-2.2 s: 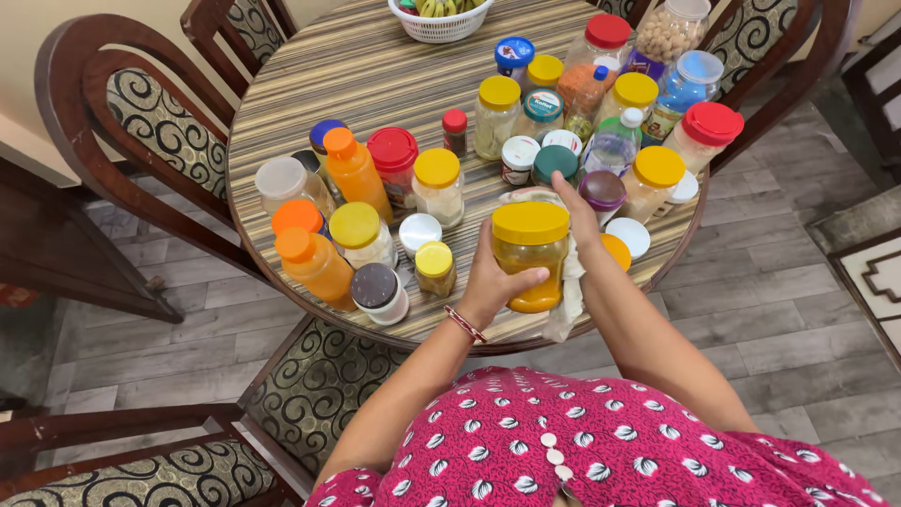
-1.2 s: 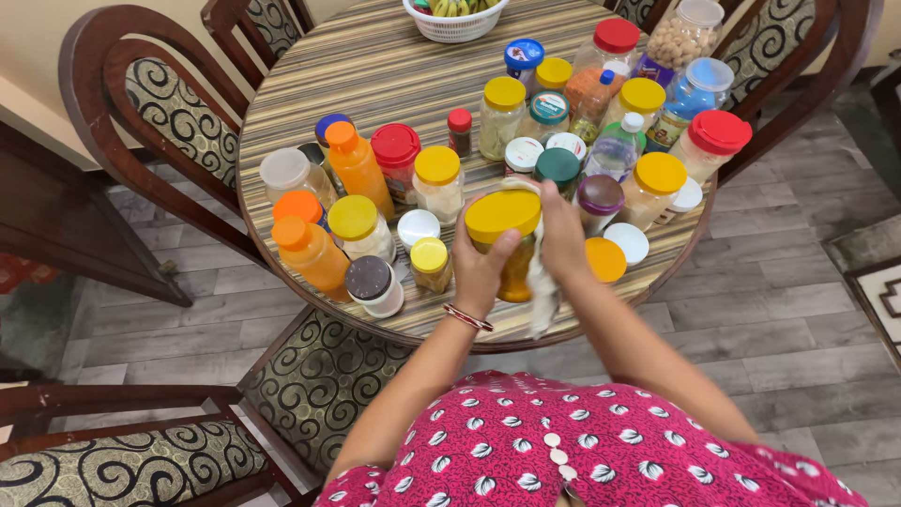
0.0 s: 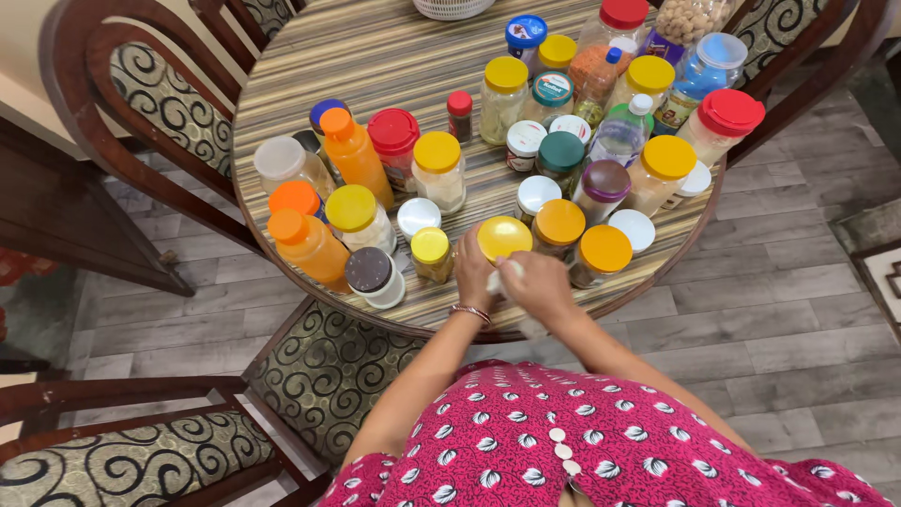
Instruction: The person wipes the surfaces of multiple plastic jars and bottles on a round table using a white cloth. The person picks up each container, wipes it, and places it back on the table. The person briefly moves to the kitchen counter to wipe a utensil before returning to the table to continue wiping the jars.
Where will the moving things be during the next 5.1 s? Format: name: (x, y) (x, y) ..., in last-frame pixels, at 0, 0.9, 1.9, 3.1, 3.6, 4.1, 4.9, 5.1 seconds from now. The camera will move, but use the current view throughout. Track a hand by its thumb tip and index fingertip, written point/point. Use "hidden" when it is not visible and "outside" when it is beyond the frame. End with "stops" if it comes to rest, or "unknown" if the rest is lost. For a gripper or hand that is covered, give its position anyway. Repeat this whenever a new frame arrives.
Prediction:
white cloth: (504, 276) (585, 242) (513, 235) (480, 250) (513, 247) (508, 193) (577, 257) (564, 261)
yellow-lidded jar of yellow powder: (503, 246) (455, 210) stops
orange-lidded jar of beans: (558, 231) (558, 231) (519, 255) (488, 255) (490, 239) (480, 192) (546, 185) (542, 155)
left hand: (512, 253)/(480, 220) (481, 221)/(436, 195) (527, 262)/(513, 233) (486, 258)/(477, 239) (508, 251)/(485, 221) (504, 195)/(483, 180) (564, 202)/(535, 143) (552, 176)/(513, 104)
right hand: (501, 262)/(508, 269) (593, 193)/(593, 198) (501, 264)/(493, 238) (484, 238)/(484, 226) (509, 218)/(506, 209) (502, 221)/(502, 198) (550, 150)/(528, 147) (554, 171)/(539, 161)

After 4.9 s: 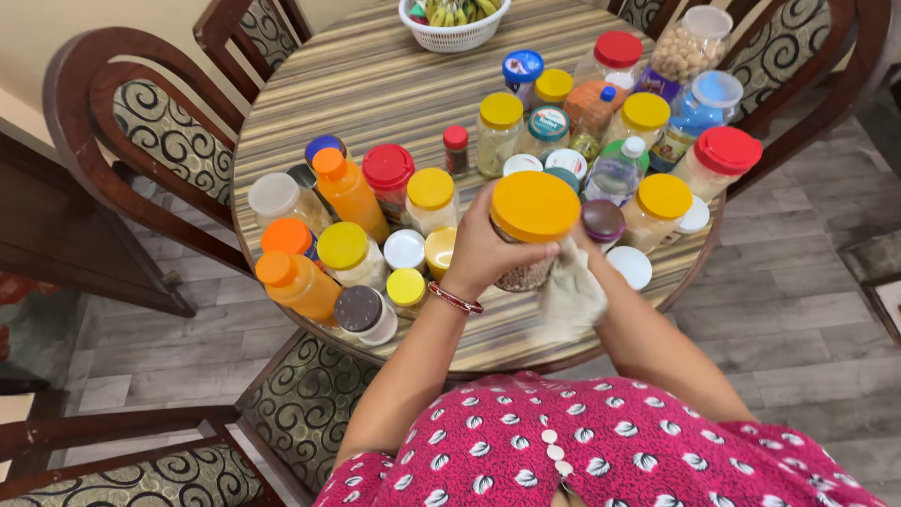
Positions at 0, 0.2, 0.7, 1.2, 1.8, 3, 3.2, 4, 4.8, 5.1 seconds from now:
white cloth: (570, 296) (556, 300) (540, 274) (535, 303) (547, 250) (525, 278) (534, 340) (505, 328) (551, 284) (556, 311)
orange-lidded jar of beans: (531, 232) (526, 204) (495, 234) (490, 236) (491, 239) (481, 246) (519, 270) (465, 291) stops
orange-lidded clear jar: (602, 290) (602, 290) (602, 290) (602, 290) (602, 290) (602, 290) (602, 290) (602, 290) (537, 292) (538, 287)
left hand: (548, 250)/(520, 190) (536, 225)/(498, 154) (500, 229)/(488, 198) (437, 226)/(480, 198) (458, 244)/(466, 191) (487, 258)/(466, 214) (547, 298)/(484, 239) (486, 294)/(446, 263) (542, 307)/(532, 269) (541, 298)/(526, 260)
right hand: (543, 190)/(522, 186) (546, 212)/(532, 200) (537, 177)/(527, 169) (553, 216)/(521, 208) (588, 228)/(555, 196) (539, 241)/(529, 227) (533, 240)/(517, 243) (491, 281)/(488, 280) (540, 311)/(545, 277) (548, 293)/(560, 281)

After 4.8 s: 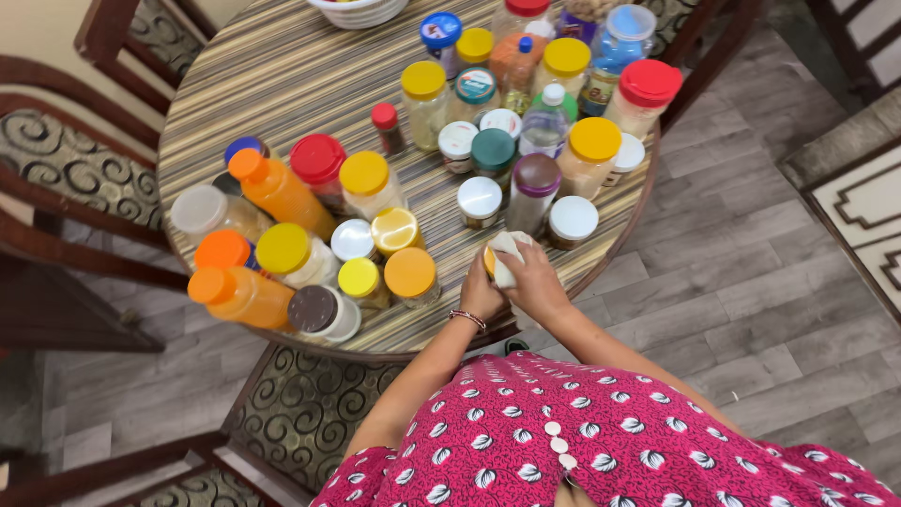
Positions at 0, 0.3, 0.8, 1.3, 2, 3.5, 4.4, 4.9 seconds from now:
white cloth: (507, 256) (517, 282) (514, 278) (513, 272) (479, 220) (465, 255) (498, 266) (482, 207)
orange-lidded clear jar: (497, 266) (496, 261) (493, 263) (494, 258) (478, 240) (420, 234) (434, 233) (396, 213)
left hand: (505, 280)/(488, 243) (501, 271)/(479, 236) (503, 275)/(477, 243) (501, 275)/(477, 236) (494, 256)/(466, 220) (433, 236)/(399, 205) (464, 240)/(399, 205) (420, 212)/(353, 189)
right hand: (502, 285)/(500, 250) (506, 265)/(516, 251) (513, 265)/(504, 254) (515, 261)/(500, 244) (484, 249)/(479, 233) (448, 177)/(443, 166) (476, 225)/(471, 231) (464, 197)/(473, 170)

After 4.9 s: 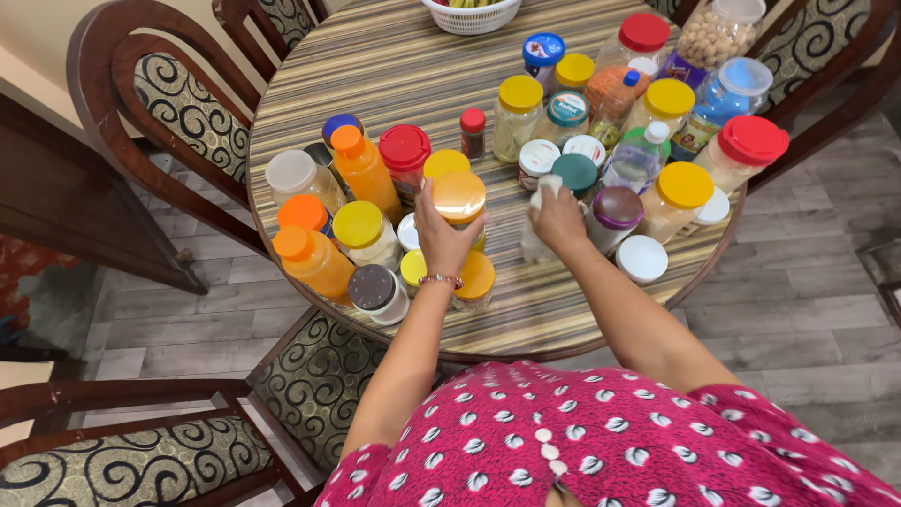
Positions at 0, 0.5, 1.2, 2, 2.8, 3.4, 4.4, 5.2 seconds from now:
white cloth: (539, 223) (536, 256) (569, 296) (571, 256) (523, 267) (550, 270) (558, 209) (565, 219)
white-lidded labelled jar: (549, 228) (547, 229) (553, 240) (560, 243) (522, 278) (525, 279) (547, 245) (522, 224)
left hand: (484, 215)/(427, 179) (527, 266)/(528, 247) (551, 263)/(524, 220) (552, 245)/(551, 207) (538, 289)/(511, 255) (539, 296)/(511, 253) (562, 273)/(518, 207) (543, 216)/(505, 189)
right hand: (524, 209)/(539, 185) (540, 268)/(538, 249) (578, 272)/(568, 259) (575, 261)/(568, 237) (524, 289)/(521, 261) (542, 288)/(540, 274) (550, 218)/(545, 212) (559, 230)/(583, 194)

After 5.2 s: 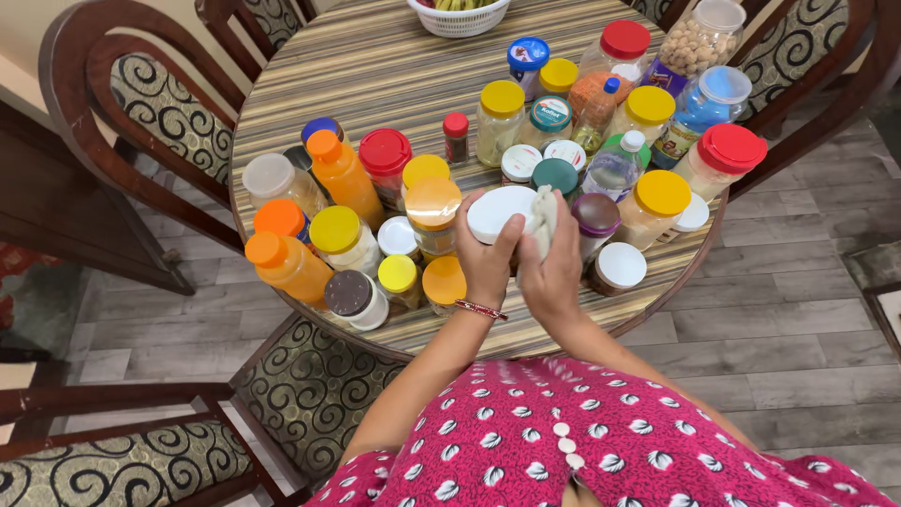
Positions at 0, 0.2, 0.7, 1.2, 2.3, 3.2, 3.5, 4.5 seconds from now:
white cloth: (542, 221) (559, 245) (529, 223) hidden (493, 286) (601, 255) (582, 281) (536, 255)
white-lidded labelled jar: (503, 225) (524, 232) (497, 217) (519, 239) (443, 274) stops
white-lidded jar of brown pickle: (617, 270) (617, 270) (617, 270) (617, 270) (617, 270) (599, 267) (573, 292) (505, 244)
left hand: (521, 218)/(485, 190) (515, 219)/(507, 189) (516, 215)/(474, 195) (543, 263)/(485, 219) (467, 283)/(424, 255) (578, 295)/(572, 260) (584, 324)/(574, 262) (531, 264)/(488, 209)
right hand: (536, 232)/(561, 197) (548, 186)/(522, 190) (553, 203)/(540, 186) (539, 225)/(509, 217) (489, 252)/(479, 260) (590, 280)/(605, 235) (572, 305)/(582, 261) (522, 253)/(520, 237)

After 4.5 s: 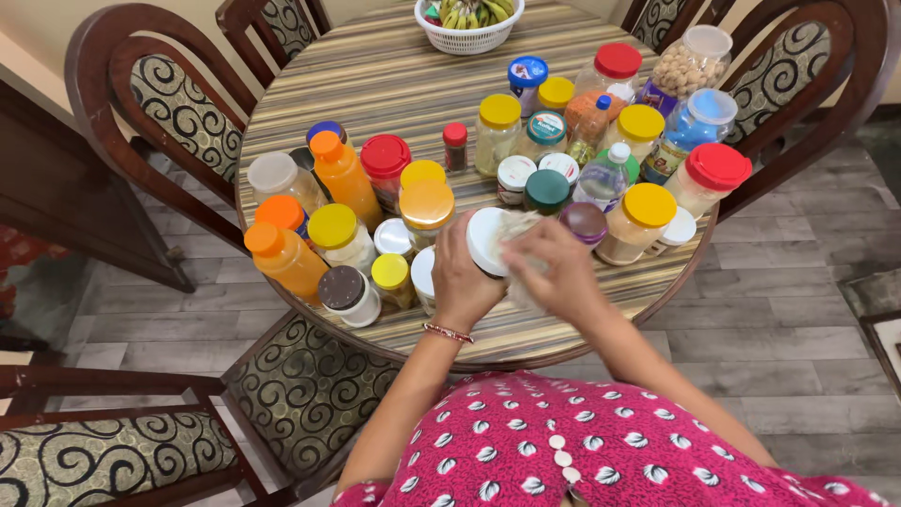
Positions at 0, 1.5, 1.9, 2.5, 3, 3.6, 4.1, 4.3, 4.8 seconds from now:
white cloth: (521, 253) (557, 200) (562, 218) (598, 201) (562, 333) (536, 316) (624, 211) (622, 209) (548, 239)
white-lidded jar of brown pickle: (494, 245) (519, 234) (521, 252) (557, 239) (556, 282) (495, 293) (487, 281) stops
left hand: (517, 264)/(477, 209) (539, 241)/(491, 199) (497, 233)/(494, 213) (545, 263)/(518, 204) (570, 320)/(544, 248) (501, 313)/(501, 268) (579, 258)/(553, 200) (602, 247)/(564, 189) (590, 262)/(547, 225)
right hand: (507, 251)/(506, 236) (576, 208)/(555, 193) (585, 211)/(548, 192) (630, 212)/(594, 183) (583, 255)/(554, 255) (546, 282)/(537, 295) (651, 191)/(640, 192) (649, 190)/(631, 198) (548, 235)/(550, 223)

